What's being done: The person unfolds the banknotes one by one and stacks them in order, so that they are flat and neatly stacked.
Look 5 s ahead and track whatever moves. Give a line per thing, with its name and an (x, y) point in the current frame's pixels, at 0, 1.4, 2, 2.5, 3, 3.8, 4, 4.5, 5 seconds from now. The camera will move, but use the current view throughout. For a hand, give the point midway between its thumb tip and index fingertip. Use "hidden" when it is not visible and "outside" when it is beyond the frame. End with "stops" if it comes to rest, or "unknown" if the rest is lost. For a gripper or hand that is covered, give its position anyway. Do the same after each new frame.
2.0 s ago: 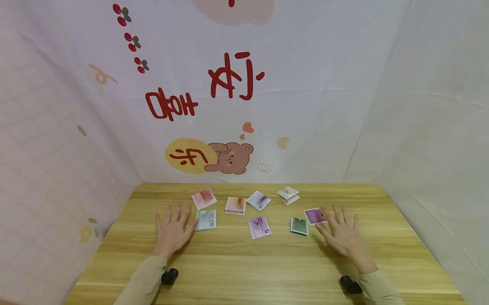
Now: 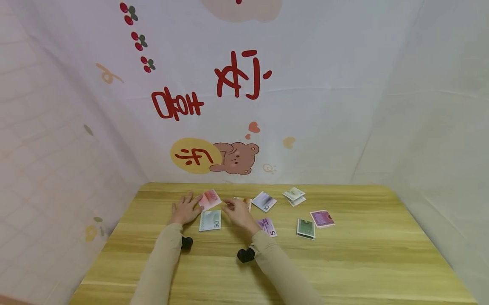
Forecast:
pink 100 banknote: (210, 199) (211, 199) (230, 191) (242, 195) (244, 207) (252, 223) (251, 218) (256, 213) (258, 215)
left hand: (201, 202) (204, 202) (228, 196) (239, 200) (241, 207) (255, 213) (254, 207) (253, 214) (256, 214)
right hand: (223, 205) (219, 202) (235, 190) (246, 194) (250, 210) (257, 221) (260, 221) (264, 219) (261, 224)

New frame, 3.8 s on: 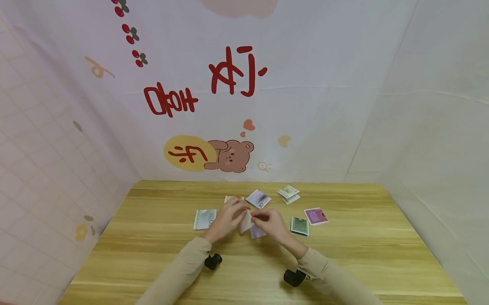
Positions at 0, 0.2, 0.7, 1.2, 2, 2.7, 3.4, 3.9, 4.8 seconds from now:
pink 100 banknote: (246, 221) (246, 216) (250, 212) (252, 213) (255, 216) (257, 219) (254, 226) (242, 252) (232, 259)
left hand: (249, 211) (248, 205) (248, 212) (251, 213) (241, 214) (232, 216) (227, 226) (216, 251) (208, 257)
right hand: (251, 219) (255, 219) (259, 217) (256, 223) (270, 217) (282, 221) (279, 229) (265, 254) (257, 263)

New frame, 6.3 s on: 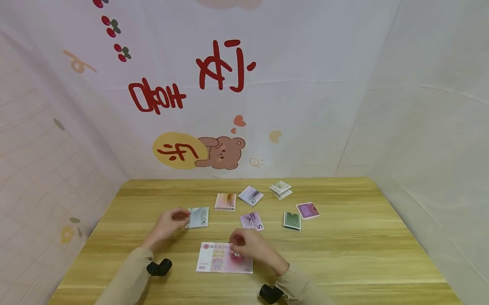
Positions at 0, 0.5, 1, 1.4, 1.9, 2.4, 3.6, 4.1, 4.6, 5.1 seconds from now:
teal 50 banknote: (198, 217) (198, 217) (198, 217) (197, 217) (197, 218) (197, 219) (210, 210) (218, 209) (223, 209) (228, 211)
left hand: (189, 219) (190, 212) (193, 213) (192, 213) (192, 211) (192, 210) (208, 198) (213, 204) (211, 202) (212, 207)
right hand: (231, 247) (222, 243) (215, 233) (204, 225) (204, 225) (205, 227) (217, 213) (232, 204) (241, 209) (248, 213)

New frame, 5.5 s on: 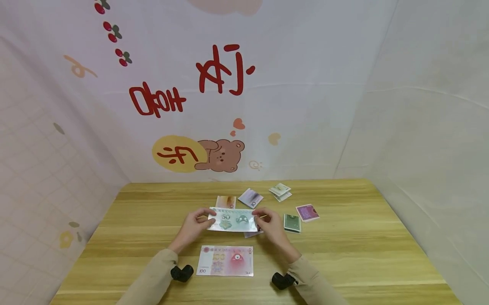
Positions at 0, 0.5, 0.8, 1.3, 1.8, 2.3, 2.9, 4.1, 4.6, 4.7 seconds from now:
teal 50 banknote: (233, 219) (238, 224) (236, 230) (231, 240) (227, 251) (226, 259) (227, 257) (224, 259) stops
left hand: (215, 218) (217, 226) (216, 231) (211, 241) (208, 251) (207, 256) (207, 255) (203, 258) stops
right hand: (255, 218) (260, 221) (260, 228) (256, 238) (253, 249) (251, 258) stops

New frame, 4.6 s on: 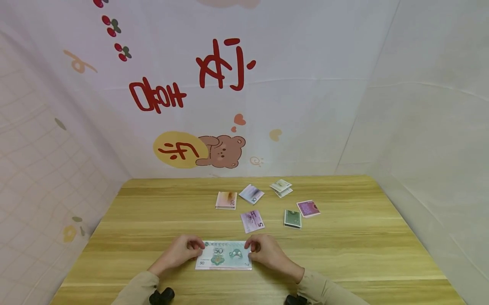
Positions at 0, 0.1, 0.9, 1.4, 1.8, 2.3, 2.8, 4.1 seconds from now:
left hand: (202, 253) (203, 251) (207, 230) (209, 217) (209, 208) (210, 204) (215, 203) (223, 203)
right hand: (249, 255) (248, 255) (246, 242) (241, 219) (233, 207) (232, 204) (235, 207) (229, 210)

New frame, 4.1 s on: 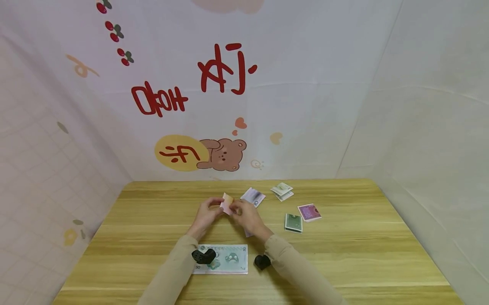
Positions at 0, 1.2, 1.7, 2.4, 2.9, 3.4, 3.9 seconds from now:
orange-brown 20 banknote: (227, 204) (235, 213) (239, 212) (243, 218) (239, 219) (238, 220) (234, 222)
left hand: (223, 206) (234, 208) (233, 202) (234, 213) (223, 215) (215, 216) (212, 221)
right hand: (230, 213) (237, 212) (244, 212) (252, 217) (257, 218) (260, 216) (256, 222)

